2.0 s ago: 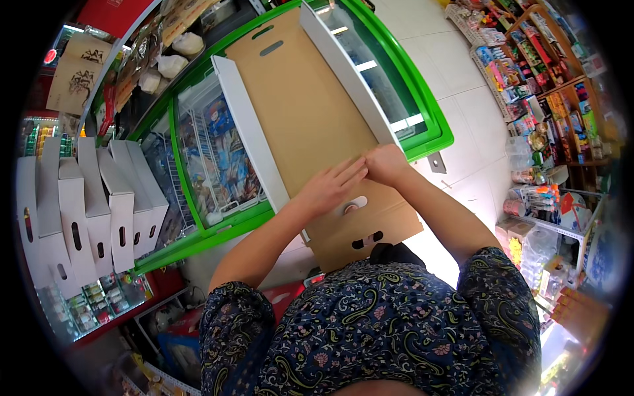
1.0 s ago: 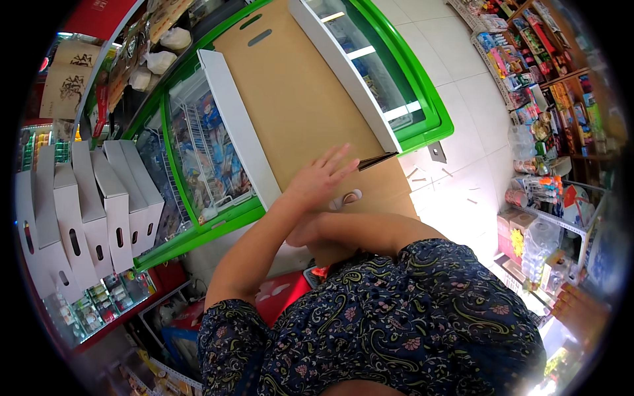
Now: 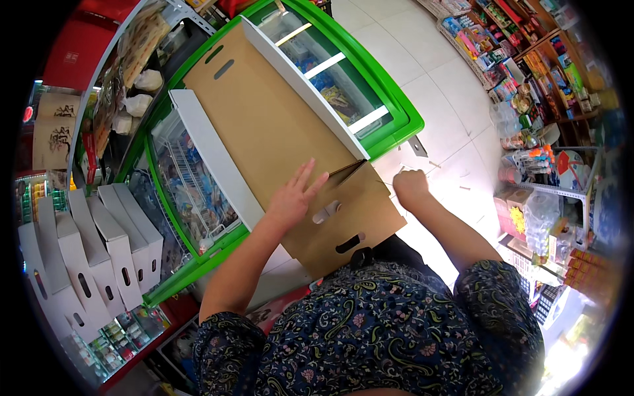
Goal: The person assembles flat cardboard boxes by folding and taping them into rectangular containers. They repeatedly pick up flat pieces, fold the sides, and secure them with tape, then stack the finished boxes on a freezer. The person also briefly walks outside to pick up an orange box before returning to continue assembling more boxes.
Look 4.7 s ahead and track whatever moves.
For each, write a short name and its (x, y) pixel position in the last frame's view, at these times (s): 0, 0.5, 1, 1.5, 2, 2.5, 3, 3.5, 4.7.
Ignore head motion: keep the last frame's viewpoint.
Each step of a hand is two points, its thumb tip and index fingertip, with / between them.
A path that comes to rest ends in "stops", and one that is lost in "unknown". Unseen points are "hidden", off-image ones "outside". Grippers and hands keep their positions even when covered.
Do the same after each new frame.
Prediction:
white and brown cardboard box: (277, 144) (273, 143) (274, 141) (279, 137) (264, 135) (262, 129) (258, 124) (254, 116) (237, 134)
left hand: (301, 196)/(324, 174) (313, 201)/(330, 183) (316, 204)/(330, 183) (315, 204)/(329, 183) (312, 194)/(319, 167) (308, 197)/(304, 202) (277, 229)/(280, 221) (258, 234)/(269, 225) (278, 205)/(290, 203)
right hand: (395, 189)/(393, 183) (352, 169)/(349, 164) (384, 189)/(386, 179) (373, 173)/(374, 164) (365, 168)/(363, 163) (370, 166)/(369, 162) (359, 171)/(360, 165) (342, 169)/(346, 145) (328, 160)/(306, 147)

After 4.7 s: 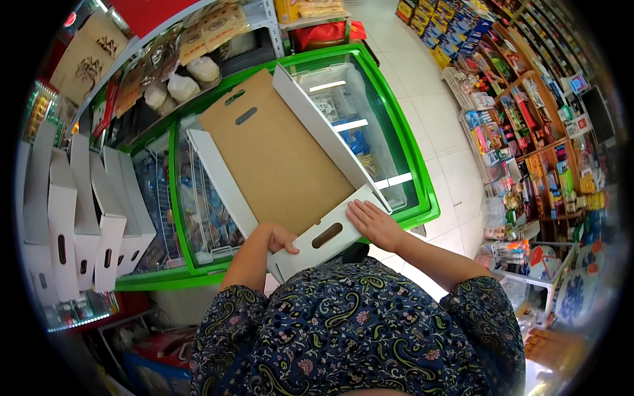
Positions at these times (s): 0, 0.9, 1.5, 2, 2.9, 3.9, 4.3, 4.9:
white and brown cardboard box: (284, 173) (284, 169) (283, 172) (284, 169) (290, 168) (329, 100) (331, 108) (321, 167)
left hand: (300, 250)/(308, 251) (342, 229)/(345, 226) (319, 248)/(319, 235) (313, 257)/(315, 249) (254, 232)/(246, 223) (281, 27)/outside (323, 252)/(330, 243) (273, 261)/(290, 249)
right hand: (363, 226)/(349, 210) (353, 238)/(340, 219) (346, 242)/(348, 237) (353, 235)/(355, 233) (366, 191)/(371, 186) (450, 79)/(460, 79) (436, 126)/(443, 126) (390, 209)/(400, 211)

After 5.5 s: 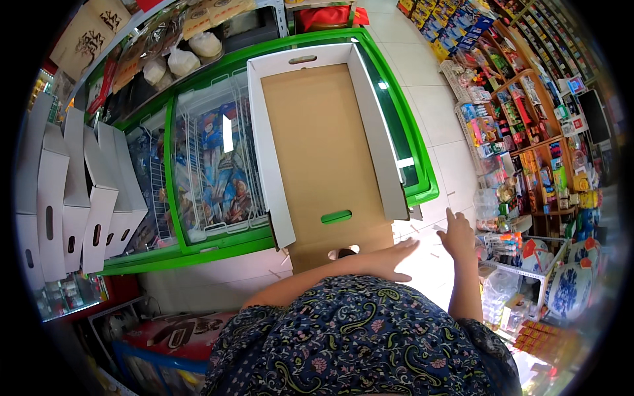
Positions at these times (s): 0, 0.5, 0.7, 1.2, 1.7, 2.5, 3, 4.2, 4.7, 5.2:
white and brown cardboard box: (322, 144) (321, 143) (323, 141) (318, 140) (318, 136) (322, 138) (324, 133) (322, 158) (319, 148) (320, 143)
left hand: (400, 269)/(412, 247) (270, 235)/(278, 230) (282, 227)/(280, 227) (311, 216)/(302, 210) (343, 211)/(366, 200) (344, 213)/(363, 204) (347, 213)/(361, 206) (294, 259)/(299, 247) (293, 248)/(287, 245) (317, 247)/(324, 216)
right hand: (440, 233)/(448, 211) (404, 208)/(397, 204) (393, 198)/(395, 196) (377, 194)/(377, 192) (373, 193)/(372, 193) (398, 214)/(395, 208) (391, 201)/(387, 192) (400, 218)/(405, 206) (393, 205)/(404, 193) (386, 200)/(398, 193)

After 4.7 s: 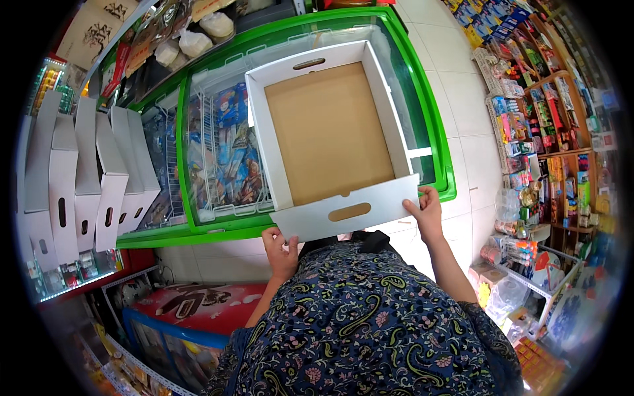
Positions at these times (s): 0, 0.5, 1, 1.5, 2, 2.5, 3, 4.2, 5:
white and brown cardboard box: (330, 137) (352, 133) (372, 133) (326, 146) (306, 149) (268, 187) (223, 156) (51, 202) hidden
left hand: (296, 238)/(290, 235) (321, 239)/(329, 210) (320, 222)/(337, 203) (328, 237)/(345, 222) (339, 226)/(353, 216) (298, 207)/(278, 189) (268, 204)/(245, 197) (152, 181)/(97, 208) unknown
right hand: (403, 204)/(418, 192) (397, 197)/(411, 190) (385, 213)/(382, 186) (394, 217)/(391, 217) (401, 213)/(389, 211) (401, 158)/(401, 138) (389, 152)/(387, 144) (190, 157)/(177, 143) (109, 147)/(78, 116)

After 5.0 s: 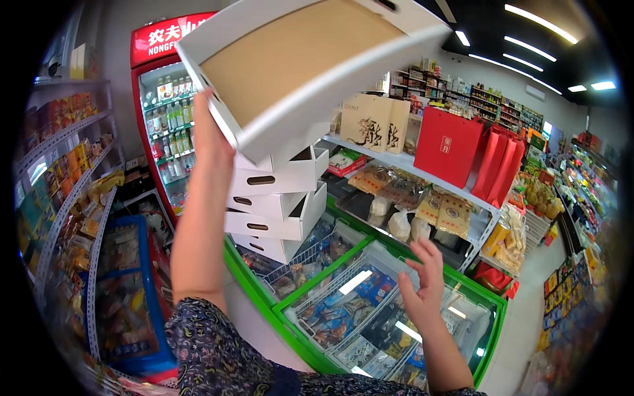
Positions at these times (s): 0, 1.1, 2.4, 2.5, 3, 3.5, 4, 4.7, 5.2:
white and brown cardboard box: (302, 64) (282, 75) (370, 167) stops
white and brown cardboard box blank: hidden hidden (456, 393) (457, 394) (459, 392) (478, 386) outside (443, 351) (409, 364)
left hand: (213, 91)/(221, 87) (205, 60)/(195, 58) outside outside outside outside outside (376, 354)/(392, 365) (304, 355)/(309, 354)
right hand: (401, 274)/(413, 245) (392, 320)/(394, 309) outside outside outside outside unknown

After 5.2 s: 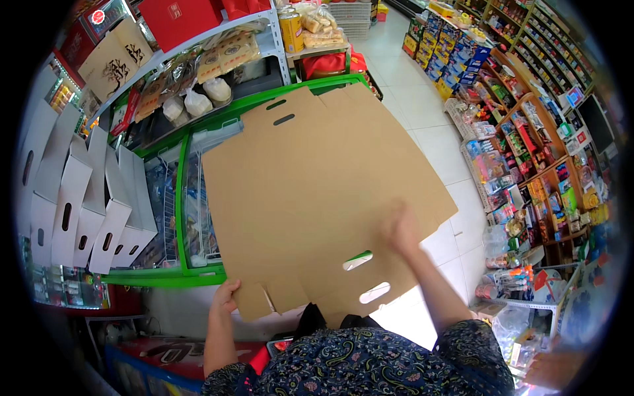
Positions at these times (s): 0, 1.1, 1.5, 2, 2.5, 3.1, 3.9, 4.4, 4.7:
white and brown cardboard box blank: (322, 193) (306, 187) (308, 190) (304, 193) (307, 203) (313, 202) (313, 192) stops
left hand: (239, 277)/(243, 270) (272, 262)/(258, 244) (262, 262)/(245, 237) (274, 248)/(269, 237) (264, 253)/(264, 245) (263, 248)/(266, 242) (256, 281)/(274, 269) (300, 265)/(286, 262) (306, 259)/(293, 258)
right hand: (383, 226)/(394, 208) (372, 221)/(382, 201) (383, 212)/(403, 198) (367, 218)/(368, 210) (372, 230)/(365, 215) (377, 273)/(368, 271) (370, 240)/(372, 240) stops

